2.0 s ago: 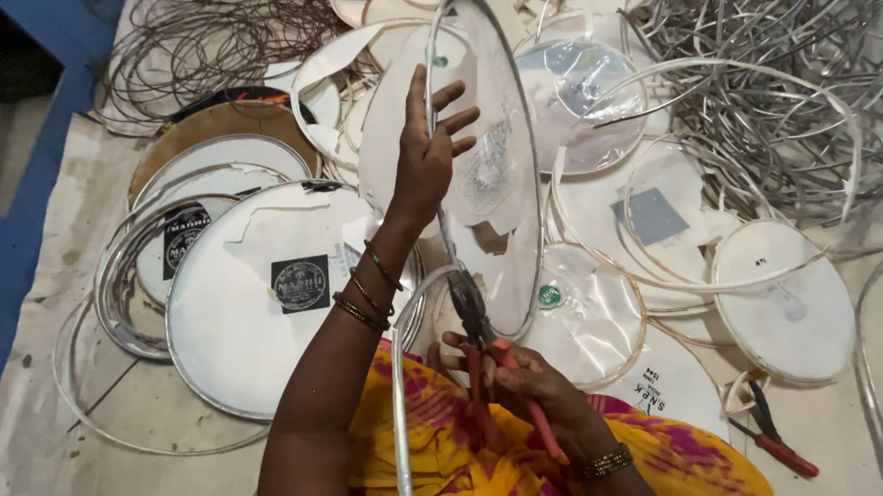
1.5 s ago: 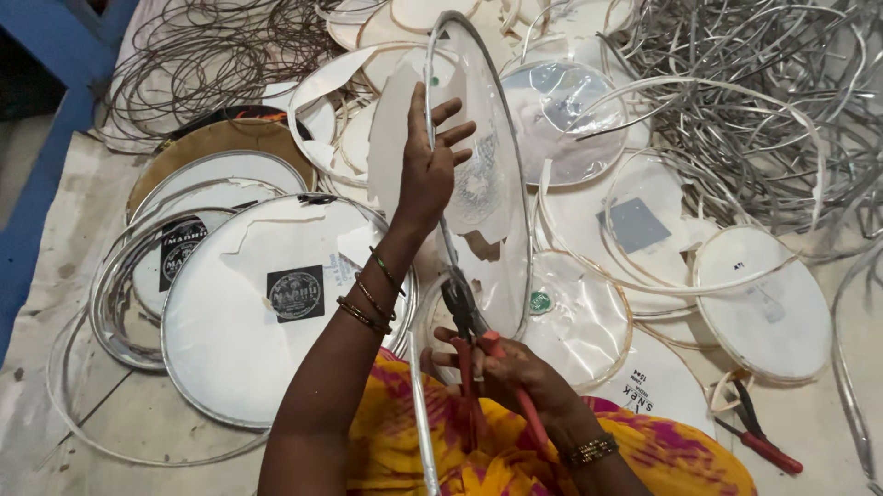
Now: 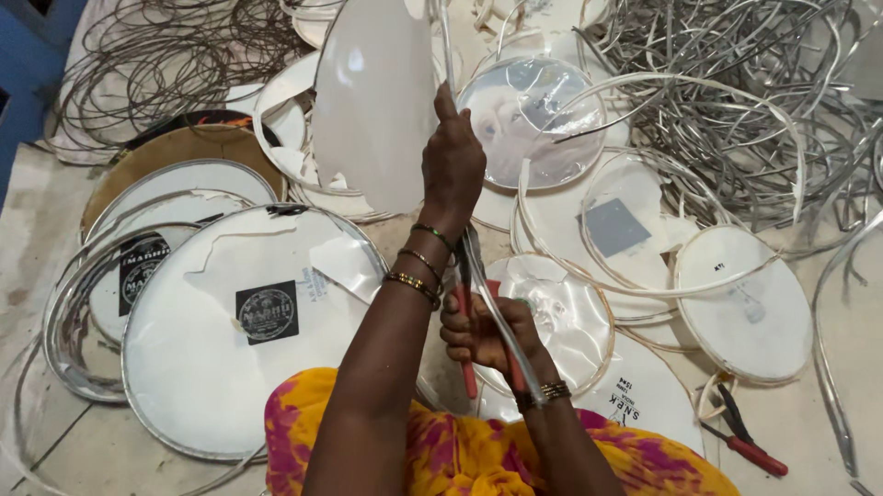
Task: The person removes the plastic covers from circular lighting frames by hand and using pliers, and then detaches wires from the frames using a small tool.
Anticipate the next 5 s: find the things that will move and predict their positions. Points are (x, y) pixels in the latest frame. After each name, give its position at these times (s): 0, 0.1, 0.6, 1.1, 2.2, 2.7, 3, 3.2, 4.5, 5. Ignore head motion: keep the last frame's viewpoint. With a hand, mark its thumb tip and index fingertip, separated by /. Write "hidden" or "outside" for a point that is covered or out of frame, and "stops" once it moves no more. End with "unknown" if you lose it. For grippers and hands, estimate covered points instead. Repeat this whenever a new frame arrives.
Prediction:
round metal frame with torn plastic cover and loose rim strip: (421, 138) (417, 136) (459, 125) (435, 152) (395, 142) (380, 184) (399, 149) (397, 150) hidden (533, 321)
red-handled combination pliers: (480, 303) (482, 298) (485, 300) (464, 293) (436, 277) (520, 275) (660, 307) (713, 373) outside hidden
left hand: (465, 116)/(443, 86) (465, 113)/(442, 83) (507, 119)/(492, 82) (459, 106)/(436, 76) (413, 97)/(386, 61) (487, 135)/(441, 68) (502, 156)/(488, 72) (494, 139)/(492, 73) unknown
right hand: (487, 304)/(455, 306) (484, 304)/(457, 302) (497, 309)/(468, 300) (459, 303)/(441, 297) (437, 284)/(411, 280) (525, 290)/(521, 283) (658, 319)/(667, 328) (710, 384)/(717, 400) outside outside

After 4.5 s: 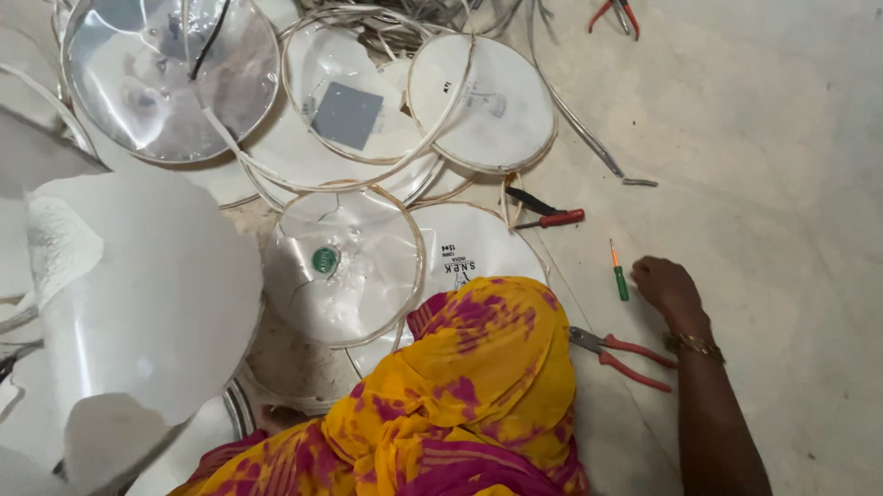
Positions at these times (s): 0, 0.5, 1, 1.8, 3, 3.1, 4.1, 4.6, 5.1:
round metal frame with torn plastic cover and loose rim strip: hidden (221, 327) (59, 460) (96, 445) (69, 486) (92, 469) (107, 476) (91, 479) (88, 389)
small green and orange screwdriver: (618, 273) (651, 296) (250, 325) hidden outside outside outside outside outside
right hand: (633, 274)/(637, 275) (644, 284)/(651, 288) (304, 307)/(281, 266) (404, 159)/(398, 136) outside outside outside outside outside

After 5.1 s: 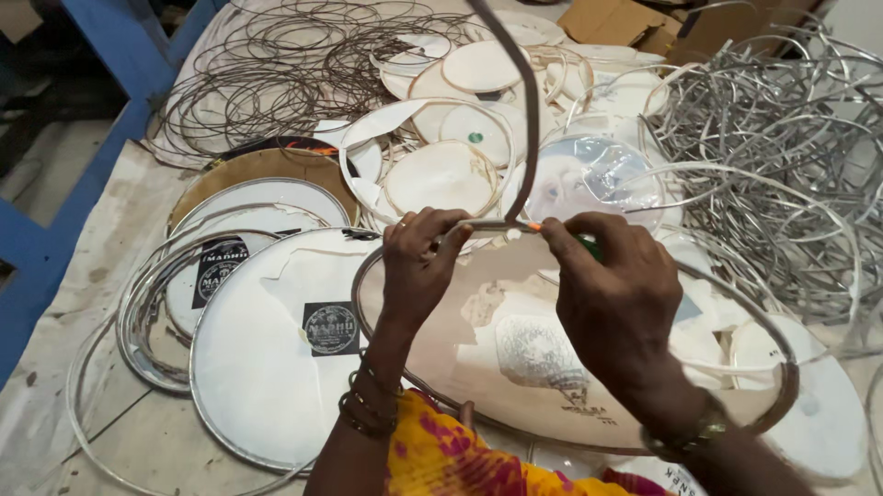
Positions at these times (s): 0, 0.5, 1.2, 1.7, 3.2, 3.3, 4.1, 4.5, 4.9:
round metal frame with torn plastic cover and loose rim strip: (566, 342) (586, 338) (591, 349) (594, 362) (583, 343) (585, 342) (589, 343) (592, 348) (600, 353)
small green and orange screwdriver: (555, 233) (546, 230) (600, 237) (607, 267) (570, 233) (571, 231) (563, 229) (611, 228) (606, 247)
left hand: (471, 226)/(466, 221) (488, 215)/(482, 212) (511, 241)/(506, 234) (520, 264)/(516, 254) (500, 229)/(499, 223) (499, 227)/(498, 221) (497, 227)/(493, 222) (502, 245)/(496, 236) (503, 253)/(497, 242)
right hand: (565, 247)/(548, 225) (541, 258)/(546, 230) (622, 251)/(595, 236) (615, 272)/(603, 272) (578, 234)/(578, 226) (579, 233)/(581, 226) (574, 253)/(568, 223) (648, 258)/(623, 223) (617, 269)/(605, 243)

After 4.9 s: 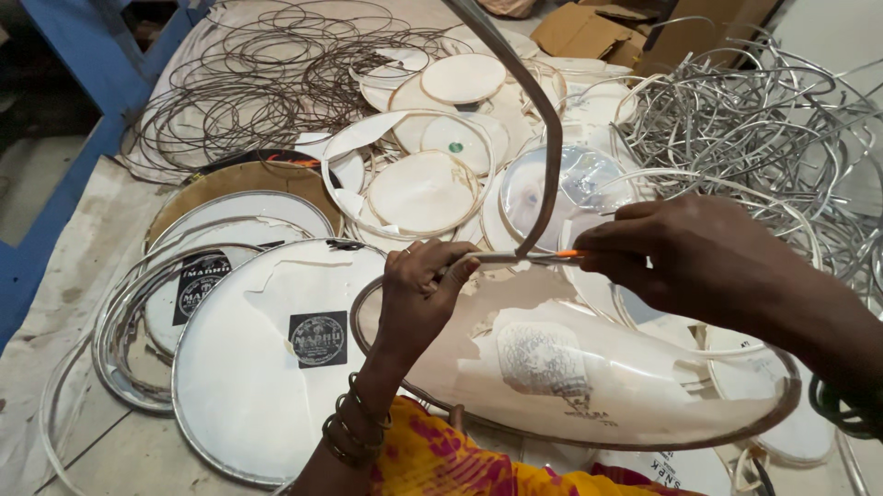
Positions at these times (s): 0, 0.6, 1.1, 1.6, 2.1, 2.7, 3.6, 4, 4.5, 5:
round metal frame with torn plastic cover and loose rim strip: (573, 354) (572, 357) (569, 358) (568, 370) (558, 379) (547, 349) (561, 329) (551, 328) (571, 345) (593, 387)
small green and orange screwdriver: (573, 254) (554, 254) (537, 262) (534, 289) (533, 270) (532, 244) (513, 236) (509, 240) (525, 244) (526, 294)
left hand: (478, 263)/(472, 253) (475, 270)/(473, 259) (470, 269)/(471, 258) (464, 285)/(469, 275) (460, 284)/(466, 272) (468, 251)/(468, 240) (462, 225)/(462, 216) (461, 229)/(457, 217) (460, 247)/(463, 233) (472, 299)/(465, 284)
right hand: (584, 273)/(572, 250) (571, 272)/(557, 254) (554, 282)/(536, 262) (544, 286)/(560, 320) (539, 301)/(551, 328) (533, 250)/(546, 245) (515, 245)/(526, 240) (504, 244)/(518, 242) (535, 257)/(534, 249) (530, 295)/(572, 314)

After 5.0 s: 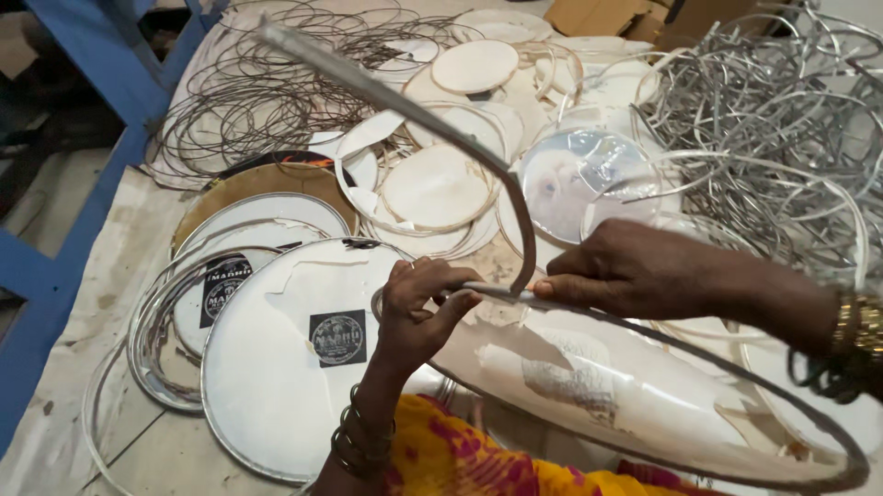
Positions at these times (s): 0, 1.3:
round metal frame with torn plastic cover and loose rim strip: (607, 386) (591, 327)
small green and orange screwdriver: (538, 291) (533, 229)
left hand: (484, 295)/(476, 280) (482, 230)/(476, 228)
right hand: (541, 292)/(586, 311) (528, 237)/(571, 242)

